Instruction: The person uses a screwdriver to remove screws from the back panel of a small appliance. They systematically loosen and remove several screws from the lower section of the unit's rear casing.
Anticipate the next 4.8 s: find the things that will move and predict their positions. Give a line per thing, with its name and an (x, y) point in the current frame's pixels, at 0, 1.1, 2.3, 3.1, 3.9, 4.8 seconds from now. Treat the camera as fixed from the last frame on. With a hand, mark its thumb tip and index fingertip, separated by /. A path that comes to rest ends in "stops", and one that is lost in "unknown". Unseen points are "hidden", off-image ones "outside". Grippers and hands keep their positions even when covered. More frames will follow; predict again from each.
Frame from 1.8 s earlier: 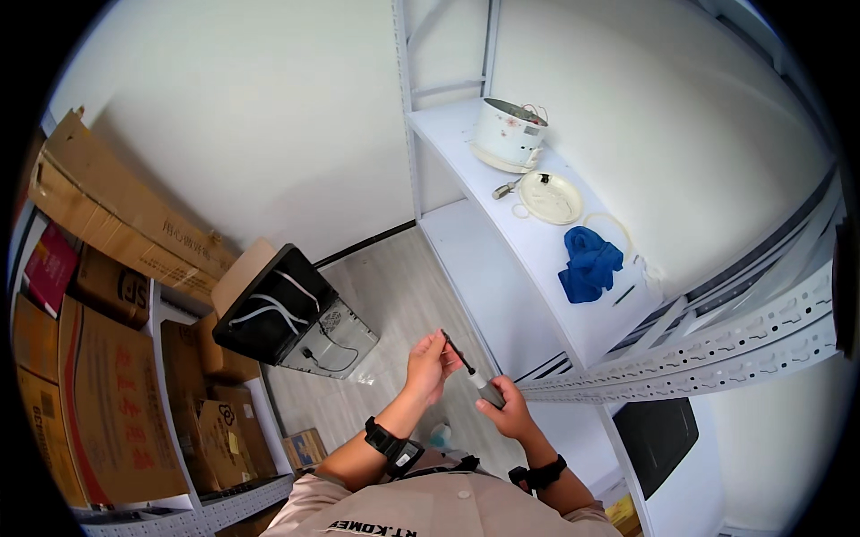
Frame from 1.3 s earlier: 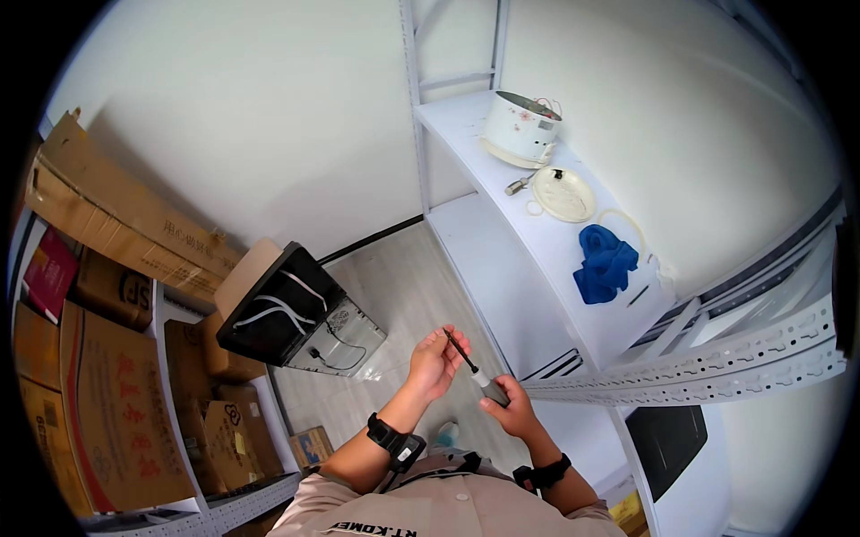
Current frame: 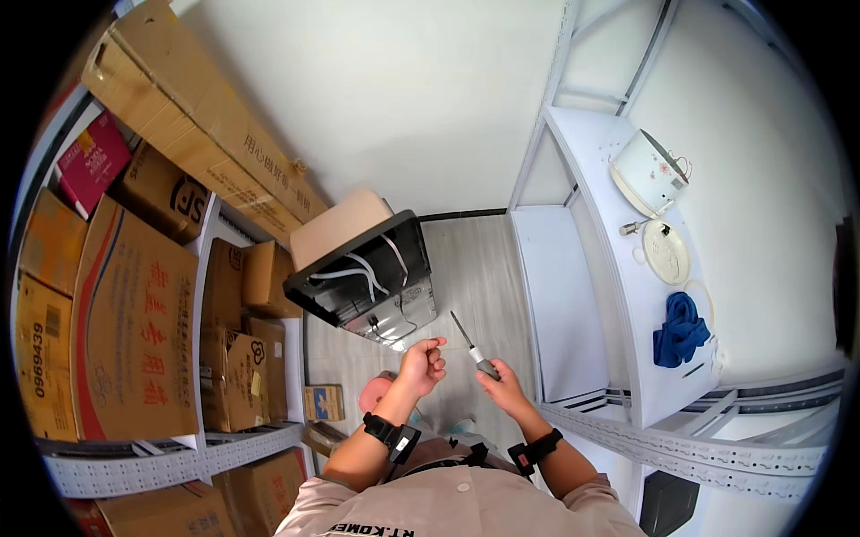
screwdriver with grey and white handle: (477, 356) (448, 321) stops
left hand: (435, 341)/(442, 342) (429, 291)/(434, 291) stops
right hand: (477, 373)/(481, 370) (453, 325)/(449, 330) (456, 320)/(452, 323) (450, 330)/(448, 334) stops

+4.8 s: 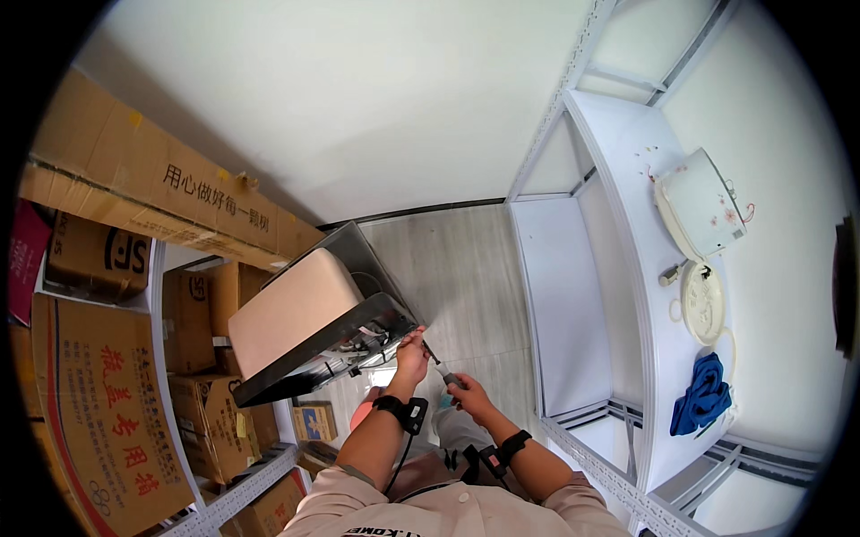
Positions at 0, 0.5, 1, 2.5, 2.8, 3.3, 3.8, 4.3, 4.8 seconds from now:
screwdriver with grey and white handle: (443, 369) (443, 370) (442, 370) (446, 370) (445, 370) (446, 370) (460, 380) (465, 388) (477, 394)
left hand: (418, 329)/(421, 328) (419, 329)/(421, 330) (422, 333)/(424, 341) (421, 336)/(424, 336) (418, 332)/(420, 332) (416, 331)/(419, 331) (424, 342)/(428, 341) (418, 351)/(423, 355) (431, 344)/(437, 364)
right hand: (449, 386)/(447, 379) (449, 386)/(447, 380) (443, 386)/(444, 381) (452, 383)/(448, 378) (453, 384)/(448, 377) (456, 386)/(452, 378) (471, 394)/(465, 389) (480, 403)/(474, 393) (489, 411)/(484, 398)

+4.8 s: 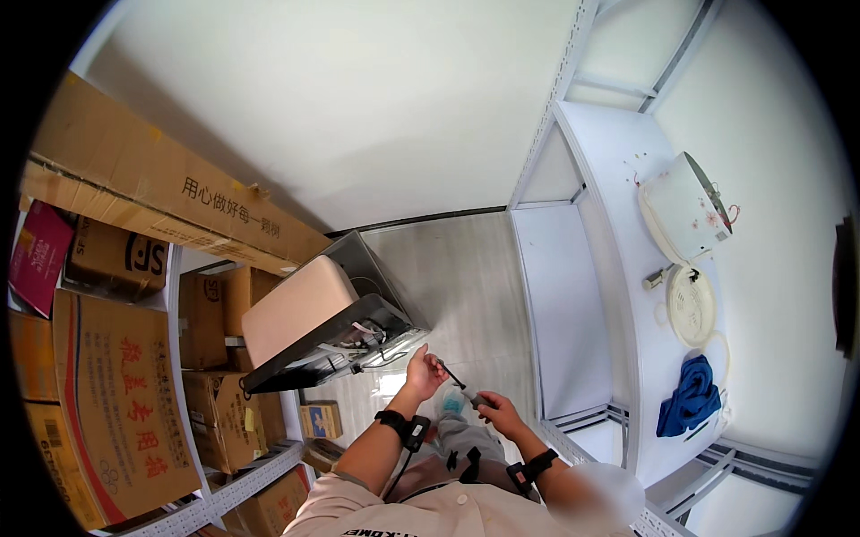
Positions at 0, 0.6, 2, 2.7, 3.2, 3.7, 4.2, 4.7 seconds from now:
screwdriver with grey and white handle: (468, 392) (456, 389) (440, 382) (437, 366) (438, 370) (430, 395) (426, 414) (424, 404)
left hand: (426, 344)/(431, 362) (434, 356)/(439, 363) (436, 364)/(431, 377) (432, 351)/(432, 357) (430, 356)/(435, 359) (426, 379)/(430, 382) (423, 398)/(427, 402) (419, 388)/(423, 392)
right hand: (479, 408)/(475, 396) (468, 405)/(462, 396) (446, 401)/(452, 390) (443, 383)/(447, 375) (444, 386)/(455, 384) (431, 412)/(441, 417) (429, 432)/(433, 433) (426, 420)/(431, 419)

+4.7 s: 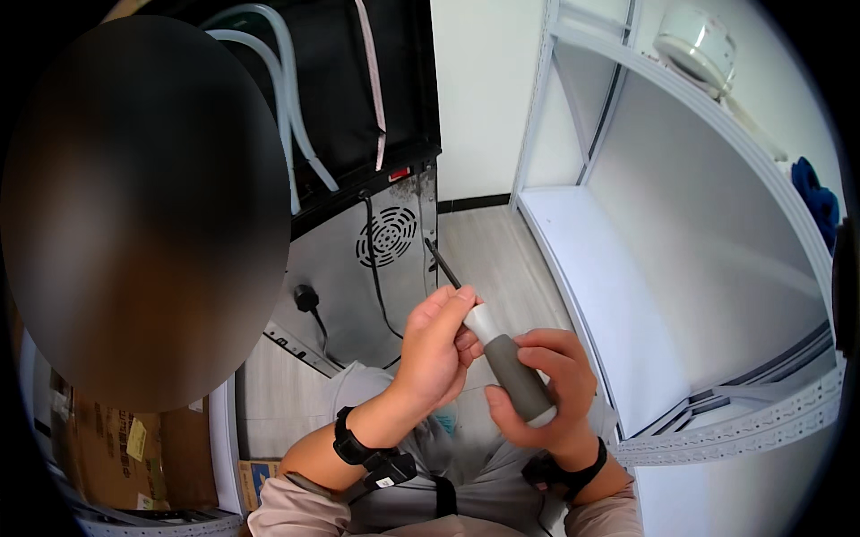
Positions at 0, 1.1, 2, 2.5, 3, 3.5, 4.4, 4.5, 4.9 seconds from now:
screwdriver with grey and white handle: (485, 326) (499, 260) (485, 261) (486, 260) (486, 260) (487, 260) (478, 262) (476, 264) (484, 258)
left hand: (464, 285)/(475, 303) (479, 239)/(482, 251) (465, 236)/(473, 252) (469, 234)/(477, 248) (469, 233)/(475, 250) (468, 236)/(471, 254) (453, 235)/(470, 249) (453, 235)/(476, 253) (462, 243)/(490, 257)
right hand: (496, 385)/(523, 350) (516, 296)/(538, 267) (502, 294)/(520, 267) (503, 294)/(522, 270) (506, 296)/(523, 271) (507, 292)/(521, 266) (489, 303)/(504, 279) (486, 308)/(494, 288) (485, 306)/(522, 266)

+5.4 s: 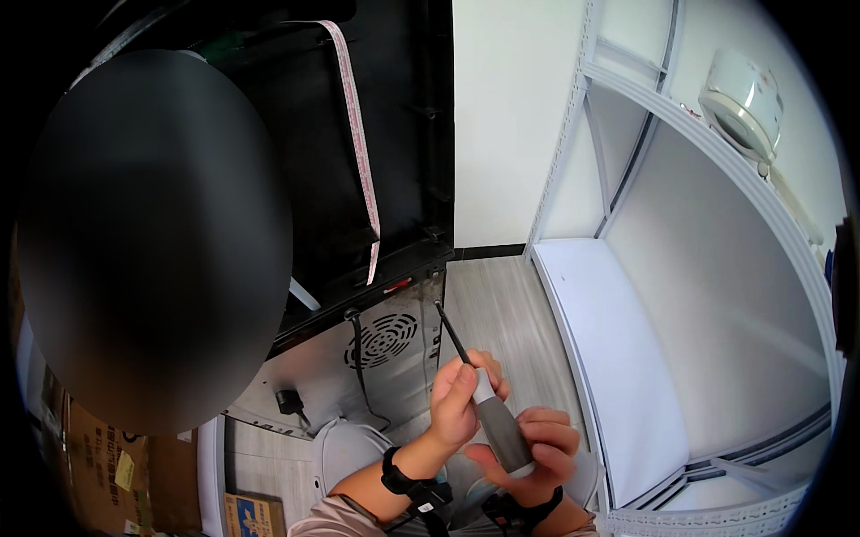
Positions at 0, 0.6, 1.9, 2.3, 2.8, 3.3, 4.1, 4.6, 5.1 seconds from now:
left hand: (460, 367)/(490, 378) (482, 386)/(505, 380) (484, 369)/(504, 387) (483, 371)/(499, 387) (480, 373)/(495, 391) (484, 372)/(500, 390) (478, 376)/(495, 400) (472, 371)/(497, 388) (472, 369)/(498, 386)
right hand: (469, 450)/(539, 448) (494, 457)/(544, 431) (509, 436)/(528, 414) (491, 439)/(520, 406) (501, 438)/(521, 406) (498, 446)/(510, 415) (491, 450)/(521, 402) (502, 451)/(503, 417) (499, 450)/(510, 408)

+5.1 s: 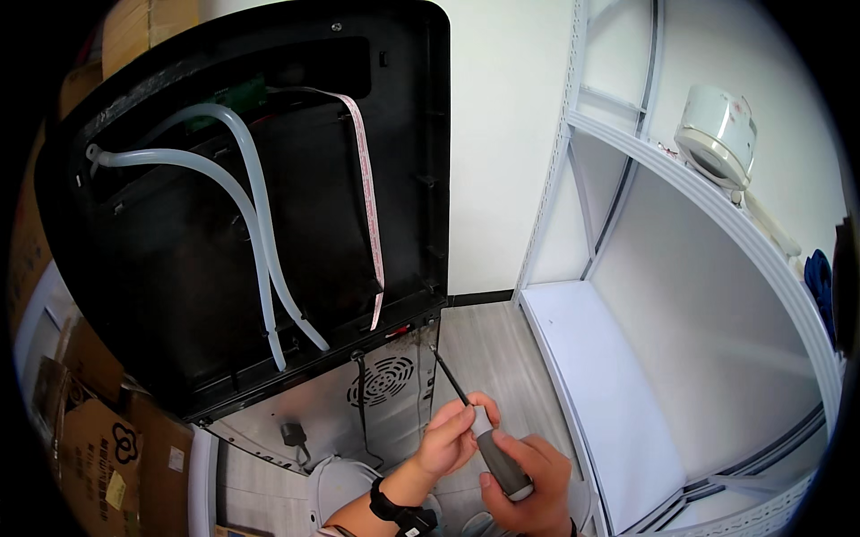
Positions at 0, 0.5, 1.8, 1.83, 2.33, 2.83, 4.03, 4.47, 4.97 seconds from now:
screwdriver with grey and white handle: (481, 424) (483, 425) (475, 431) (476, 431) (466, 429) (479, 440) (485, 406) stops
left hand: (466, 403)/(489, 419) (463, 407)/(491, 418) (458, 392)/(482, 422) (458, 391)/(483, 422) (412, 350)/(445, 351) (425, 358)/(437, 367) (440, 364)/(468, 384) stops
right hand: (492, 475)/(501, 435) (486, 478)/(502, 440) (473, 487)/(497, 439) (474, 486)/(499, 438) (473, 485)/(487, 446) (499, 495)/(508, 457) (501, 465)/(516, 423) stops

